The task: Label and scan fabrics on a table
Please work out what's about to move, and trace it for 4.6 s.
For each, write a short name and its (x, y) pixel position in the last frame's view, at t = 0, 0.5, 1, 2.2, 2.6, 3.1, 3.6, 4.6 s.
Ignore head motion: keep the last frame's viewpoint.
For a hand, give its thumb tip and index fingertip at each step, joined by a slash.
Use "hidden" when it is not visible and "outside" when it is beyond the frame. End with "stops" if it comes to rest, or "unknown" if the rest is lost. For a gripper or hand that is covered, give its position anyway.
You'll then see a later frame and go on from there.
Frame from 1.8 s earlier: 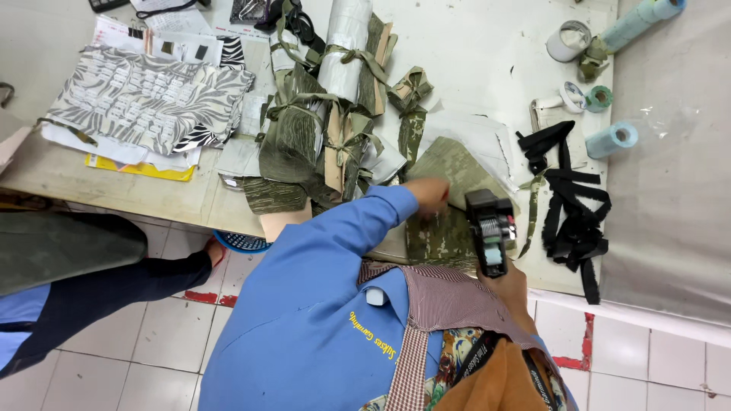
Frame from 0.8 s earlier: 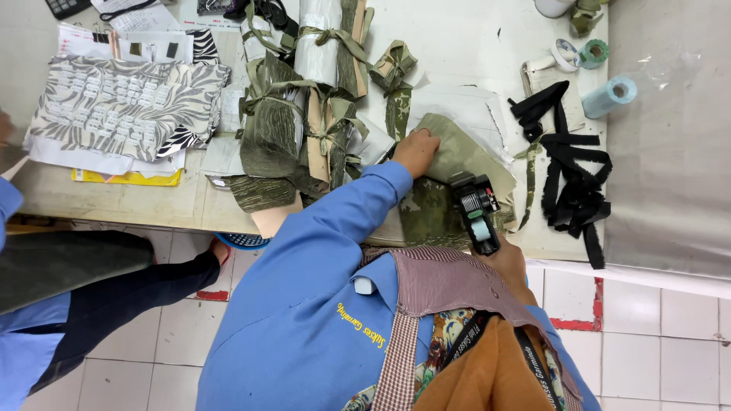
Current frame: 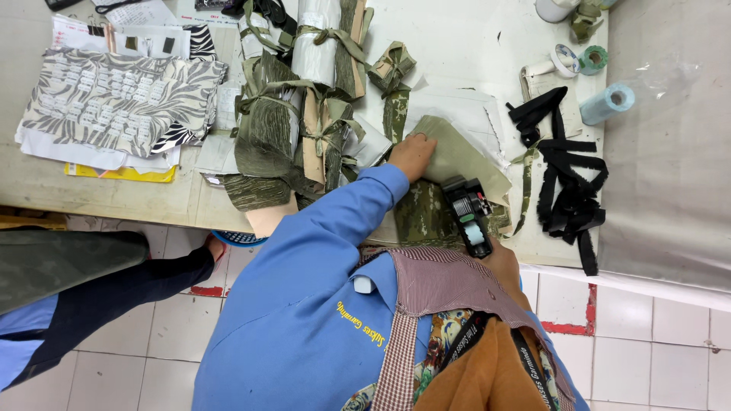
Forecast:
black label gun: (468, 213) (473, 216) (481, 212) (482, 208) (482, 208) (474, 207) stops
left hand: (429, 158)/(429, 154) (428, 158)/(429, 156) (428, 180)/(431, 177) (423, 188)/(427, 185) (429, 196)/(432, 190) (430, 185)/(433, 181) (422, 162)/(425, 160) (430, 183)/(430, 181)
right hand: (465, 256)/(482, 247) (466, 257)/(486, 248) (468, 254)/(489, 244) (476, 247)/(489, 246) (469, 248)/(490, 249) (461, 248)/(483, 249) (468, 248)/(485, 248) (465, 241)/(485, 245)

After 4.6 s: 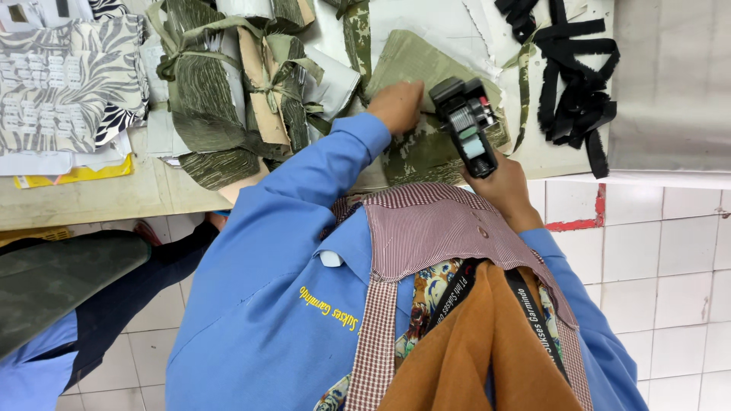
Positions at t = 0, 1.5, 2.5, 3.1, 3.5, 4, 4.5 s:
black label gun: (465, 123) (476, 126) (463, 126) (473, 126) (465, 133) (505, 112) (469, 116)
stack of camouflage fabric pieces: (427, 112) (427, 107) (417, 105) (418, 102) (413, 108) (428, 106) (424, 108)
left hand: (414, 109)/(413, 107) (419, 133)/(418, 128) (408, 88)/(405, 83) (405, 90)/(405, 91) (377, 39)/(370, 6) (421, 54)/(418, 31) (414, 97)/(409, 87)
right hand: (461, 169)/(484, 168) (465, 174)/(489, 171) (462, 176)/(483, 166) (480, 181)/(496, 168) (474, 184)/(488, 174) (492, 161)/(508, 162) (462, 166)/(486, 164)

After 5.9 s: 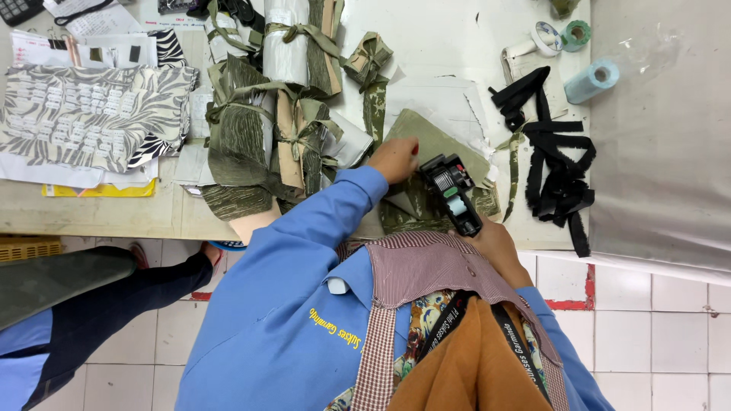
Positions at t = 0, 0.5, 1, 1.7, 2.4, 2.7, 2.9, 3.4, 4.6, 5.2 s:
black label gun: (450, 192) (458, 196) (463, 193) (454, 192) (461, 181) (466, 181) (455, 189) (478, 207) (473, 178) (449, 183)
left hand: (414, 165)/(413, 155) (407, 149)/(407, 147) (410, 163)/(408, 161) (405, 146)/(402, 141) (417, 178)/(413, 172) (409, 183)/(414, 180) (412, 217)/(414, 215) (408, 152)/(406, 150) (414, 179)/(412, 177) (408, 157)/(408, 150)
right hand: (450, 236)/(469, 229) (454, 242)/(474, 233) (455, 238)/(477, 235) (452, 235)/(472, 235) (454, 228)/(474, 232) (458, 225)/(477, 229) (454, 231)/(474, 232) (478, 242)/(489, 239) (466, 223)/(483, 232) (451, 226)/(467, 232)

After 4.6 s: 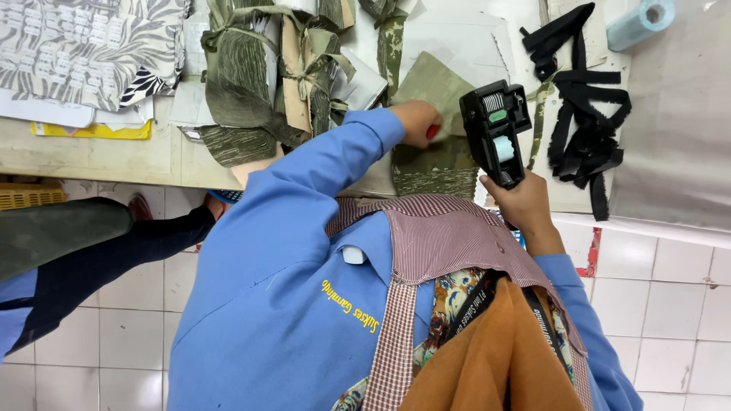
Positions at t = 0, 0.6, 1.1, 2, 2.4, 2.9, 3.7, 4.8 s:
black label gun: (497, 129) (470, 133) (475, 135) (461, 100) (463, 105) (469, 104) stops
stack of camouflage fabric pieces: (441, 131) (436, 126) (442, 120) (442, 110) stops
nearly empty label roll core: hidden hidden hidden (466, 116) (501, 119) (549, 139) (528, 136) hidden
left hand: (429, 130)/(428, 127) (425, 104)/(425, 97) (416, 180)/(418, 178) (424, 170)/(422, 163) (440, 151)/(439, 140) (502, 131)/(513, 114) (526, 135)/(526, 118) (452, 119)/(450, 104)
right hand: (483, 178)/(500, 188) (467, 181)/(483, 188) (470, 185)/(488, 187) (468, 133)/(474, 112) (503, 128)/(512, 100) (544, 131)/(552, 126) (520, 138)/(523, 140) (674, 19)/outside

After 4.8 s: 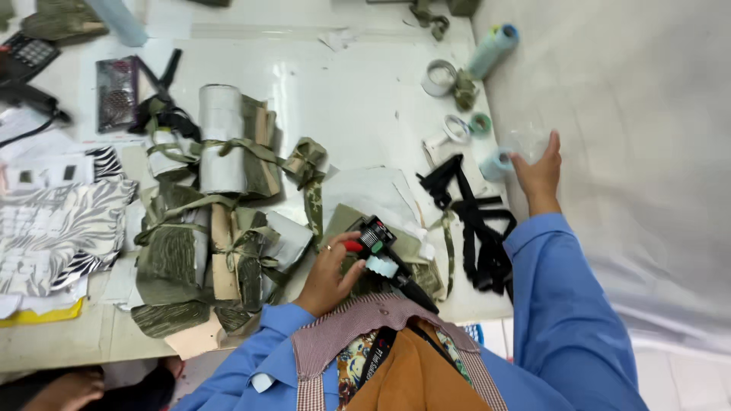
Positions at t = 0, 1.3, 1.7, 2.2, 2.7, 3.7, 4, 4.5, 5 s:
plastic sleeve of blue label rolls: (500, 163) (346, 307) (360, 344) (356, 336) (428, 323) (491, 162) stops
light blue label roll: hidden hidden hidden (379, 326) (670, 349) (519, 377) (512, 306) (453, 267) (424, 265)
left hand: (362, 260)/(358, 248) (343, 311)/(332, 285) (353, 355)/(346, 312) (374, 370)/(361, 318) (433, 358)/(431, 308) (495, 179)/(477, 136) (503, 248)/(501, 218) (434, 257)/(431, 241) (428, 306)/(413, 241)
right hand: (515, 153)/(553, 136) (366, 303)/(355, 295) (359, 342)/(345, 332) (372, 315)/(360, 299) (672, 346)/(670, 330) (525, 382)/(526, 376) (513, 319)/(524, 300) (447, 298)/(469, 247) (430, 287)/(446, 246)

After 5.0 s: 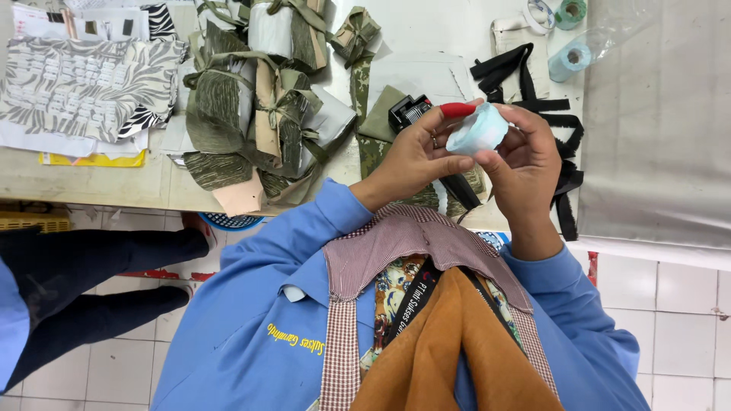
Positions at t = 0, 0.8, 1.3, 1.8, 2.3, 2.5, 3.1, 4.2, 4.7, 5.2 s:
light blue label roll: (479, 130) (453, 134) (453, 148) (451, 150) (453, 164) (457, 159) (444, 134) (466, 193) (466, 195) (470, 180)
left hand: (475, 173)/(471, 103) (459, 146)/(444, 105) (462, 157)/(459, 124) (457, 164)/(458, 130) (454, 187)/(463, 125) (461, 181)/(465, 127) (448, 170)/(452, 102) (460, 221)/(489, 182) (464, 223)/(490, 181) (457, 181)/(485, 179)
right hand: (480, 155)/(508, 113) (466, 153)/(472, 124) (467, 166)/(463, 140) (504, 159)/(492, 133) (483, 161)/(488, 152) (489, 161)/(492, 158) (538, 168)/(550, 150) (502, 198)/(506, 202) (495, 187)/(536, 173) (506, 189)/(550, 175)

